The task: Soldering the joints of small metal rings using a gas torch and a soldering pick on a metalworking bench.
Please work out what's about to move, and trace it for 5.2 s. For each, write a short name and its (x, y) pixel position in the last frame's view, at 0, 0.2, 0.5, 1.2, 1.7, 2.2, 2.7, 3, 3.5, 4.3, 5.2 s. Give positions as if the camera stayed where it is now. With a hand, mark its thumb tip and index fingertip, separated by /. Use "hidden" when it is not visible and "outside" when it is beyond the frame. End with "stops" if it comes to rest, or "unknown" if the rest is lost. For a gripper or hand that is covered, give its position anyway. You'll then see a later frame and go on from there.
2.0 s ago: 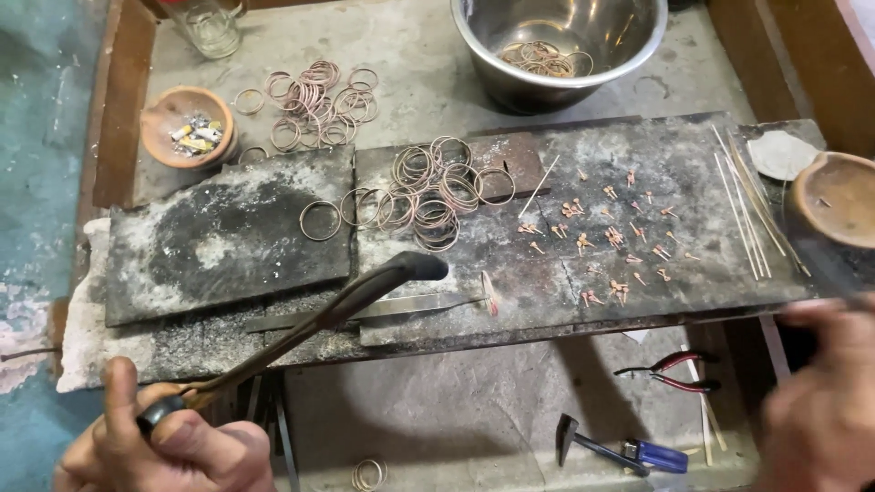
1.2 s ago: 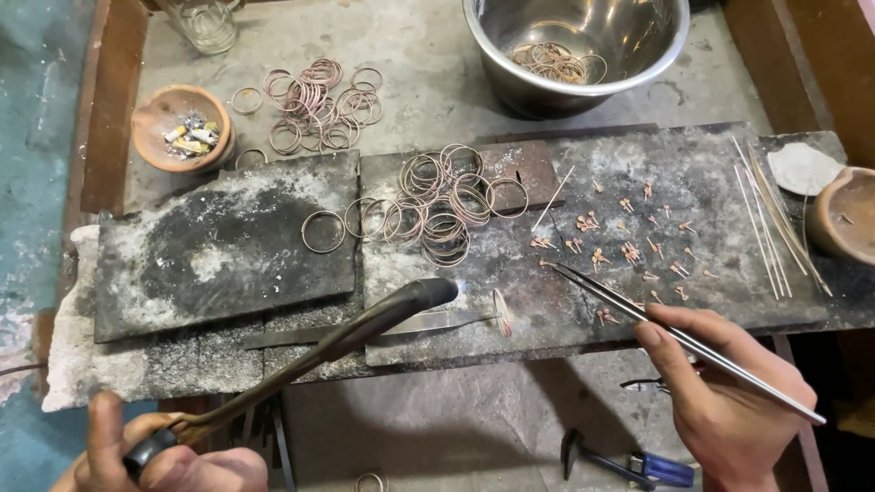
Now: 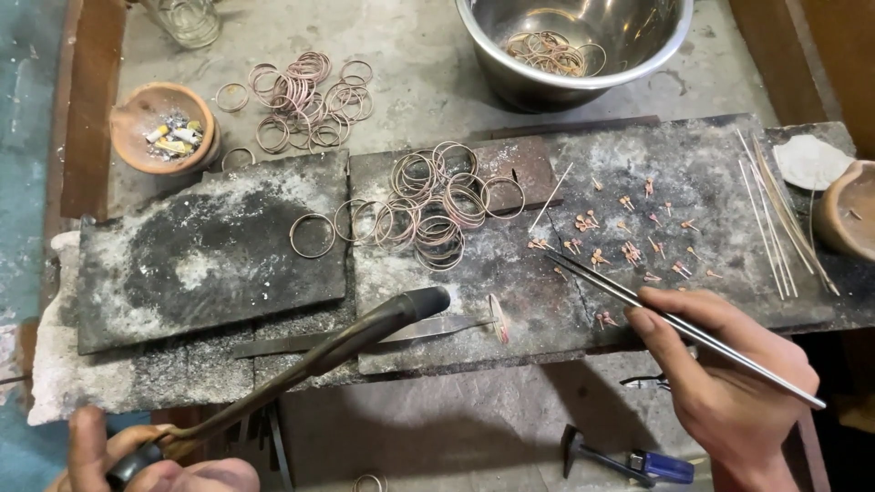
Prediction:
long steel tweezers: (684, 327) (682, 319) (696, 330) (720, 369) (714, 361) (698, 357) (710, 354) (705, 344) (744, 259) (678, 392) (681, 402)
small copper stud: (537, 245) (539, 244) (537, 259) (533, 293) stops
left hand: (197, 474)/(89, 419) (191, 453)/(82, 415) (192, 475)/(135, 441) (214, 473)/(126, 437) (204, 471)/(151, 464) (222, 470)/(151, 458) (217, 468)/(150, 457) (212, 478)/(153, 465) (212, 463)/(120, 440) (184, 474)/(142, 452) (232, 485)/(153, 468)
right hand: (639, 307)/(654, 292) (637, 297)/(650, 285) (644, 313)/(652, 307) (669, 345)/(687, 328) (660, 333)/(680, 319) (649, 326)/(668, 316) (665, 318)/(675, 314) (655, 313)/(674, 301) (705, 225)/(716, 218) (677, 410)/(653, 383) (645, 394)/(655, 371)

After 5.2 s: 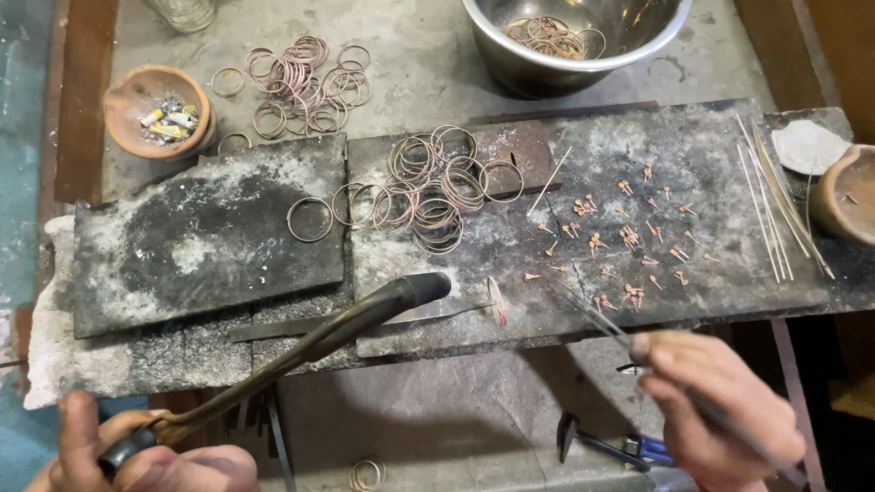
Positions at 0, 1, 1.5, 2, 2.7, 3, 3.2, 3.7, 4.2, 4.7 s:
gas torch: (280, 365) (278, 363) (280, 366) (280, 368) (293, 375) (317, 393) (328, 395) (310, 381) (322, 386) (333, 388)
long steel tweezers: (677, 383) (674, 371) (640, 388) (641, 356) (650, 374) (639, 383) (634, 380) (626, 388) (635, 367) (621, 370)
small copper stud: (532, 276) (527, 281) (505, 315) (507, 310) (511, 304) (513, 301) (513, 301) (513, 301) (520, 310) (512, 308)
left hand: (231, 467)/(152, 447) (200, 467)/(159, 429) (173, 474)/(126, 435) (157, 469)/(94, 416) (163, 479)/(122, 420) (161, 472)/(107, 395) (171, 470)/(115, 397) (153, 463)/(95, 389) (158, 467)/(110, 390) (163, 467)/(124, 391)
right hand: (642, 376)/(651, 353) (648, 361)/(651, 348) (609, 375)/(610, 362) (635, 367)/(636, 349) (647, 378)/(643, 351) (625, 380)/(638, 373) (624, 385)/(631, 355) (598, 367)/(612, 364) (619, 371)/(628, 353) (603, 371)/(620, 361)

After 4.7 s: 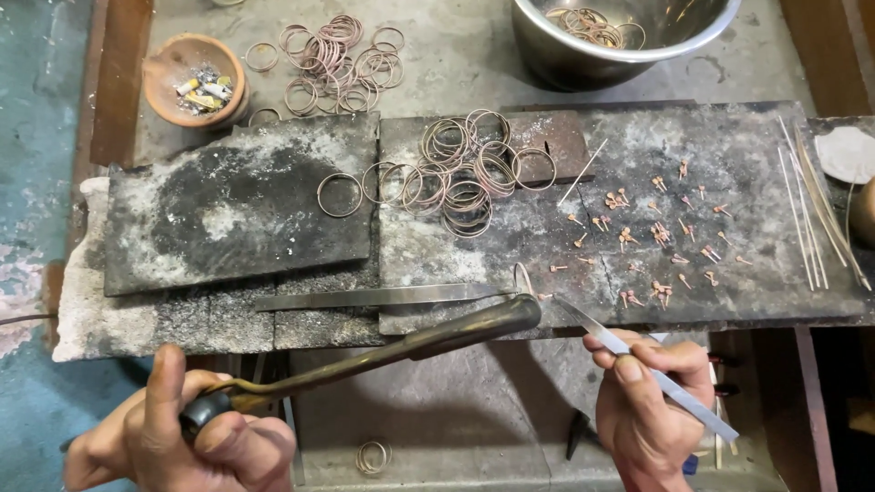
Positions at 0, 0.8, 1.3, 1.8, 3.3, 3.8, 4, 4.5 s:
long steel tweezers: (645, 368) (636, 363) (633, 353) (628, 351) stops
left hand: (197, 423)/(161, 347) (204, 440)/(168, 356) (199, 430)/(156, 356) (205, 432)/(167, 352) (206, 436)/(156, 358) (207, 435)/(153, 358) (206, 438)/(152, 361) (202, 454)/(146, 369)
right hand: (627, 368)/(644, 359) (618, 364)/(633, 355) (624, 358)/(633, 340) (618, 358)/(626, 339) stops

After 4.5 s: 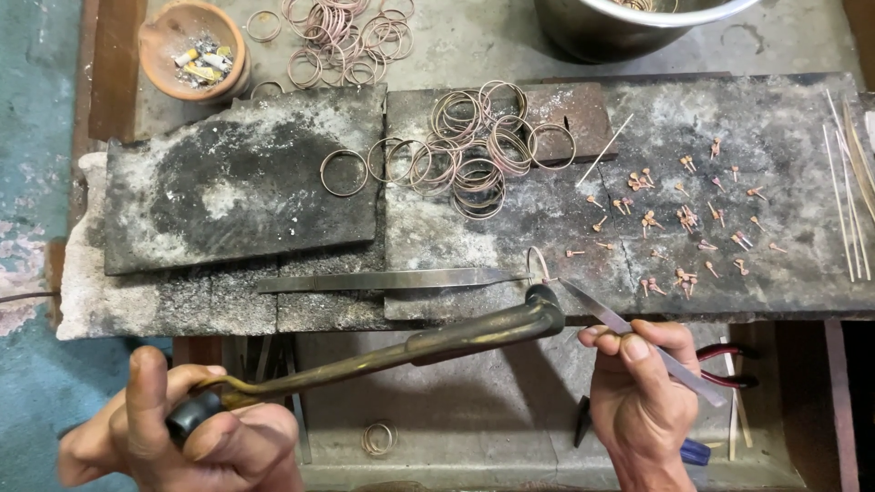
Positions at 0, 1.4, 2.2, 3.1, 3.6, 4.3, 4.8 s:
gas torch: (366, 362) (371, 372) (374, 368) (376, 368) (375, 365) (339, 348) (355, 357)
long steel tweezers: (641, 342) (652, 356) (652, 356) (652, 356) (652, 356) (651, 354) (666, 350)
left hand: (198, 440)/(140, 351) (213, 424)/(230, 407) (213, 414)/(233, 412) (212, 414)/(233, 410) (215, 424)/(231, 410) (179, 433)/(111, 362) (198, 422)/(136, 357)
right hand: (631, 345)/(642, 332) (636, 357)/(654, 348) (634, 357)/(653, 350) (634, 357)/(654, 349) (634, 357)/(654, 348) (634, 356)/(653, 347) (653, 349)/(663, 331)

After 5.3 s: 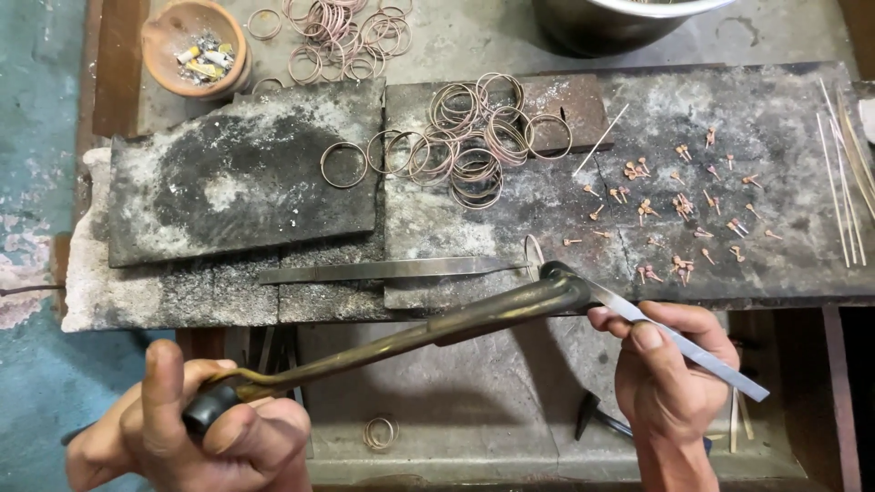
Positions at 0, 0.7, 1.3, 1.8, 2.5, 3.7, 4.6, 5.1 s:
gas torch: (383, 347) (383, 346) (383, 346) (383, 347) (384, 346) (379, 346) (261, 131) (517, 146)
long steel tweezers: (664, 335) (662, 334) (662, 334) (662, 335) (662, 335) (662, 337) (683, 348) (678, 347)
left hand: (219, 419)/(155, 342) (215, 426)/(155, 341) (217, 424)/(155, 337) (218, 420)/(152, 341) (220, 422)/(156, 340) (218, 431)/(151, 347) (211, 290)/(136, 265) (420, 290)/(407, 259)
right hand: (644, 333)/(652, 312) (643, 330)/(650, 311) (643, 332)/(650, 313) (643, 331)/(651, 314) (643, 332)/(650, 315) (642, 336)/(651, 318) (621, 327)/(642, 311) (604, 316)/(621, 298)

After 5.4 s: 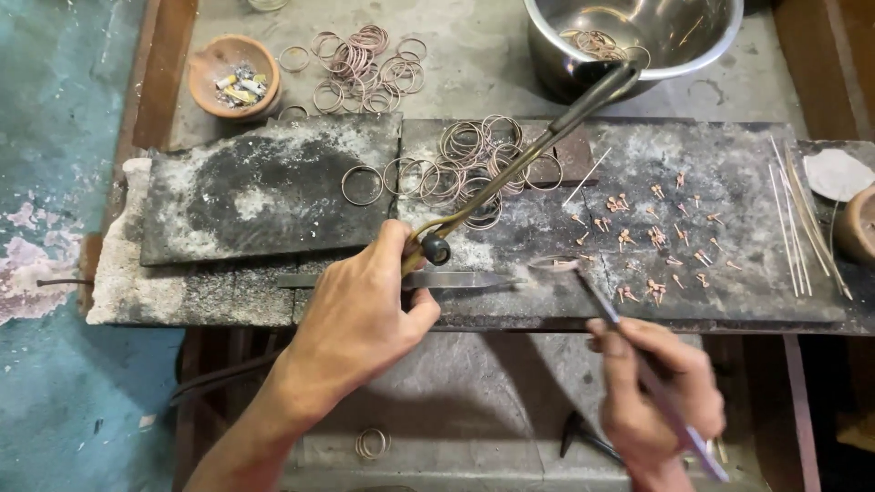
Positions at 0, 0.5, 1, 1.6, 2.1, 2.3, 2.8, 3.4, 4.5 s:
gas torch: (517, 167) (513, 179) (524, 186) (524, 185) (480, 172) (380, 185) (417, 354) (417, 357) (316, 262)
long steel tweezers: (651, 376) (620, 404) (643, 340) (649, 332) (646, 401) (616, 405) (608, 409) (605, 406) (711, 277)
multi-band metal ring: (554, 265) (522, 274) (529, 277) stops
left hand: (422, 290)/(412, 259) (431, 295)/(413, 264) (431, 287)/(419, 272) (430, 288)/(419, 268) (427, 294)/(378, 270) (332, 328)/(274, 296) (330, 417)/(296, 394) (328, 428)/(293, 405) (200, 350)/(176, 324)
right hand: (609, 336)/(625, 330) (602, 372)/(608, 362) (610, 317)/(604, 313) (611, 312)/(604, 308) (610, 377)/(628, 356) (585, 388)/(606, 373) (582, 382)/(596, 371) (583, 384)/(600, 370) (664, 245)/(674, 235)

